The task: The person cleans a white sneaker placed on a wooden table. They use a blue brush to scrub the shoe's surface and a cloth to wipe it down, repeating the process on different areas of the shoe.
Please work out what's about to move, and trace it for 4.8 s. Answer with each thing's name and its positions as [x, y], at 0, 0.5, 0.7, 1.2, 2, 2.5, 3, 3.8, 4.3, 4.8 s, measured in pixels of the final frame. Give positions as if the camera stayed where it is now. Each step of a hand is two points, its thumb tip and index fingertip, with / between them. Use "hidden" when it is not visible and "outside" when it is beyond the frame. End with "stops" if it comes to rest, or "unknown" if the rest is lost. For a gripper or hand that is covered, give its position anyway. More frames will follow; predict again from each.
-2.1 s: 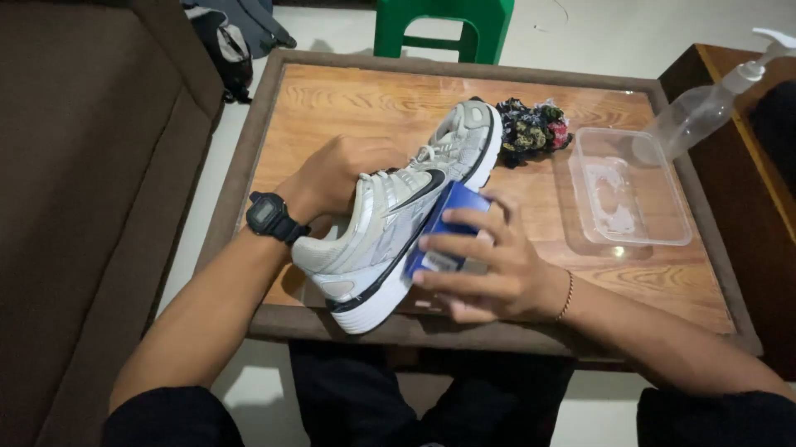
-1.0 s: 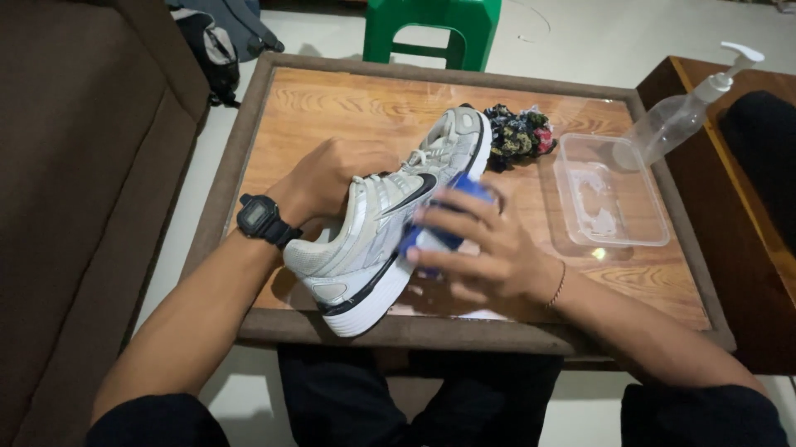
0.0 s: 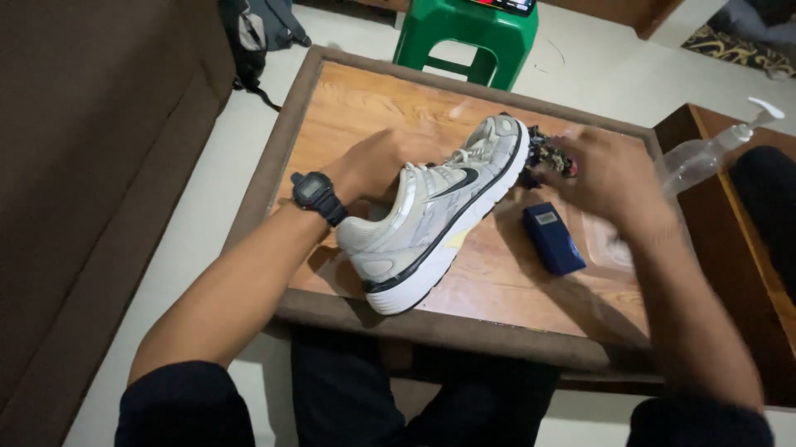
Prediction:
white and silver sneaker: [435, 214] [433, 214] [431, 211] [421, 202] [428, 204] [426, 205] [430, 223] [433, 221] [441, 208] [426, 206]
dark floral cloth: [547, 156] [539, 147] [579, 107] [411, 291] [431, 272] [415, 287] [502, 227] [512, 215] [444, 355] [532, 158]
left hand: [425, 176]/[437, 169] [429, 180]/[439, 162] [431, 175]/[440, 163] [423, 183]/[429, 181] [429, 195]/[444, 189] [425, 193]/[441, 189] [428, 193]/[443, 194] [429, 191]/[441, 187] [436, 198]/[452, 181] [424, 183]/[432, 176]
right hand: [538, 174]/[546, 144] [530, 160]/[517, 130] [560, 143]/[569, 83] [441, 345]/[396, 289] [446, 308]/[415, 266] [437, 300]/[393, 276] [496, 233]/[481, 205] [500, 230]/[491, 198] [486, 389]/[441, 340] [528, 171]/[531, 137]

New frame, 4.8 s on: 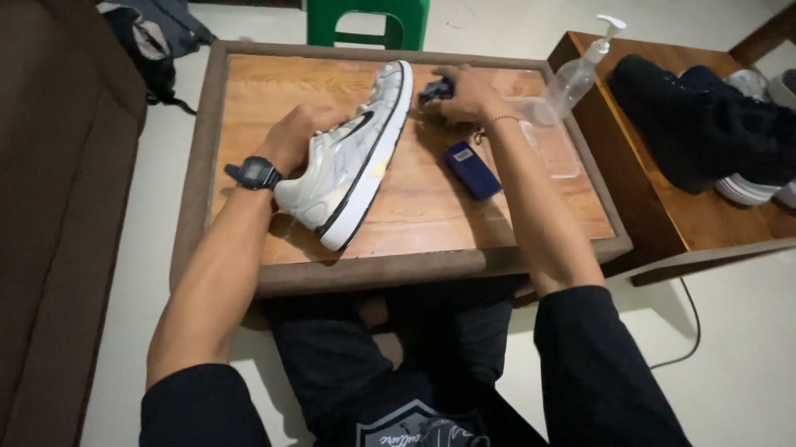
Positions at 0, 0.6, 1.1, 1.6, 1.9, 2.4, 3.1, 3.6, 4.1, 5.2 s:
white and silver sneaker: [351, 159] [343, 156] [344, 154] [340, 149] [333, 147] [334, 145] [349, 171] [348, 175] stops
blue brush: [473, 170] [491, 132] [514, 132] [427, 111] [359, 134] [357, 140] [365, 164] [370, 159] [379, 154] [379, 163]
left hand: [342, 139]/[348, 130] [345, 141]/[341, 136] [346, 133]/[343, 134] [334, 128]/[336, 119] [325, 133]/[334, 112] [335, 134]/[336, 116] [333, 146]/[345, 130] [336, 147]/[349, 133] [339, 152]/[344, 139] [344, 150]/[351, 135]
right hand: [439, 107]/[434, 75] [486, 143]/[482, 117] [510, 146]/[508, 128] [446, 154]/[401, 115] [372, 181]/[329, 186] [361, 212]/[325, 187] [368, 220]/[345, 206] [371, 219]/[352, 205] [372, 199]/[358, 194] [376, 201]/[358, 196]

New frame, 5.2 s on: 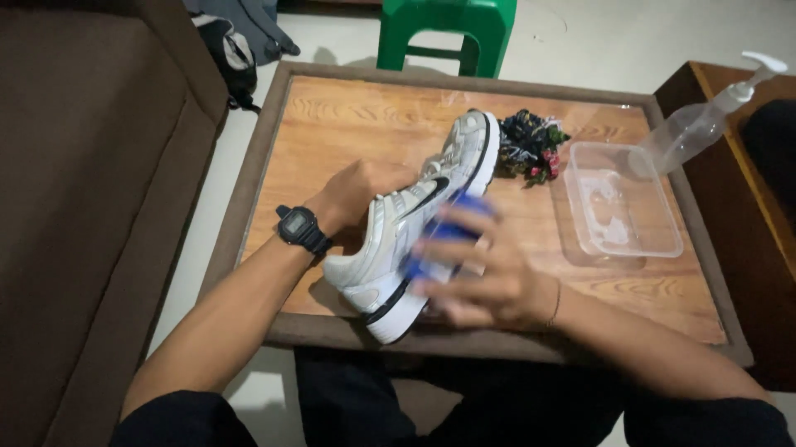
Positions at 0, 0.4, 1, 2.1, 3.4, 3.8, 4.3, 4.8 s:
blue brush: [448, 241] [463, 214] [455, 269] [451, 258] [455, 247] [461, 230] [456, 238] [461, 226]
right hand: [436, 285]/[416, 276] [438, 281]/[424, 266] [442, 303]/[424, 270] [447, 313]/[420, 281] [440, 298]/[420, 277] [441, 294]/[422, 275] [447, 297]/[425, 281] [447, 286]/[426, 270]

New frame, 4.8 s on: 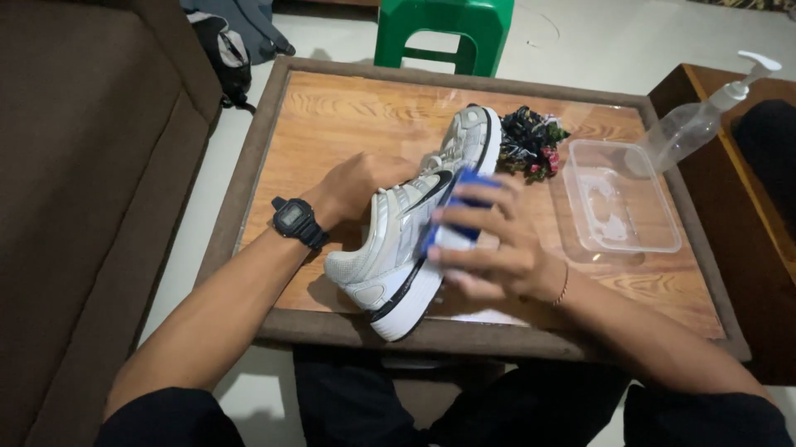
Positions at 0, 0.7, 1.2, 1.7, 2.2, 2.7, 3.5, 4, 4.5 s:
blue brush: [460, 219] [458, 227] [457, 237] [459, 229] [466, 213] [468, 206] [466, 208] [462, 213] [457, 227]

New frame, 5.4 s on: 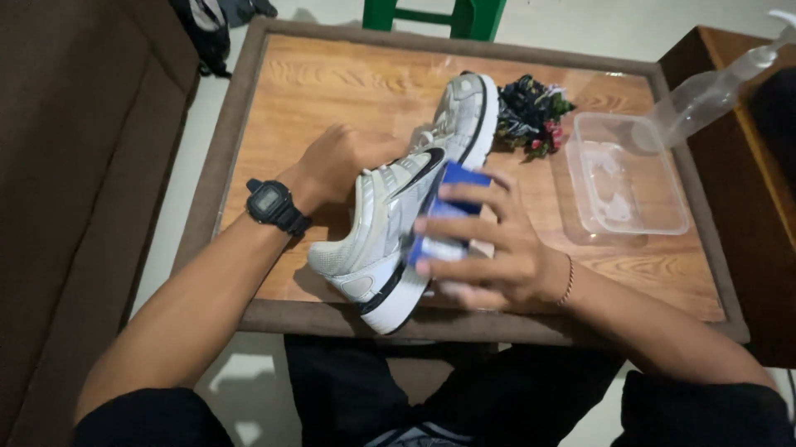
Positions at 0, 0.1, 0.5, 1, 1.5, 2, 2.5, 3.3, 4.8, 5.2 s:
blue brush: [448, 220] [440, 236] [446, 229] [451, 217] [448, 220] [452, 220] [450, 219] [453, 219] [449, 240] [449, 230]
left hand: [395, 172]/[404, 158] [394, 170]/[392, 164] [395, 172]/[392, 171] [395, 177]/[392, 174] [393, 175]/[389, 171] [395, 177]/[390, 174] [395, 176]/[395, 170] [396, 172]/[388, 176] stops
right hand: [441, 288]/[413, 270] [439, 299]/[416, 284] [435, 300]/[416, 284] [424, 290]/[417, 275] [422, 294]/[416, 278] [425, 297]/[420, 276] [421, 291]/[420, 275] [416, 277]/[419, 271] [427, 296]/[418, 282] [428, 291]/[417, 282]

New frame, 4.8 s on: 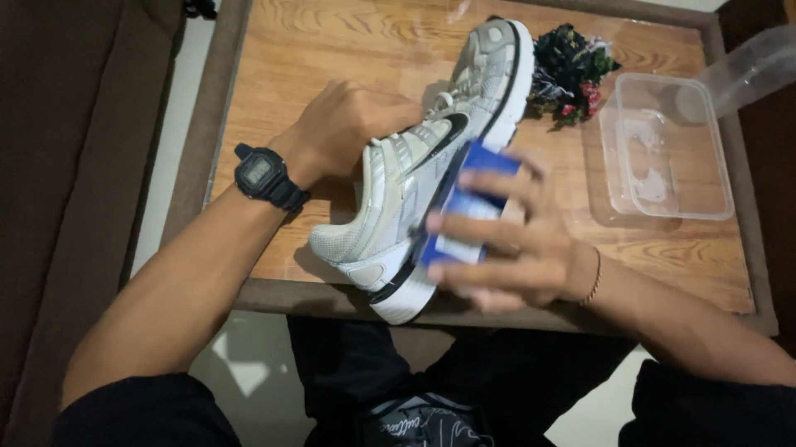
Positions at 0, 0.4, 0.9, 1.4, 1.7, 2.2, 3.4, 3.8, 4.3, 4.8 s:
blue brush: [468, 209] [469, 198] [461, 216] [470, 206] [465, 215] [475, 189] [466, 205] [473, 184] stops
right hand: [439, 269]/[431, 254] [440, 264]/[431, 255] [444, 282]/[427, 268] [443, 262]/[434, 256] [442, 277]/[431, 265] [453, 261]/[436, 249] [451, 273]/[433, 264] [452, 258]/[435, 249] stops

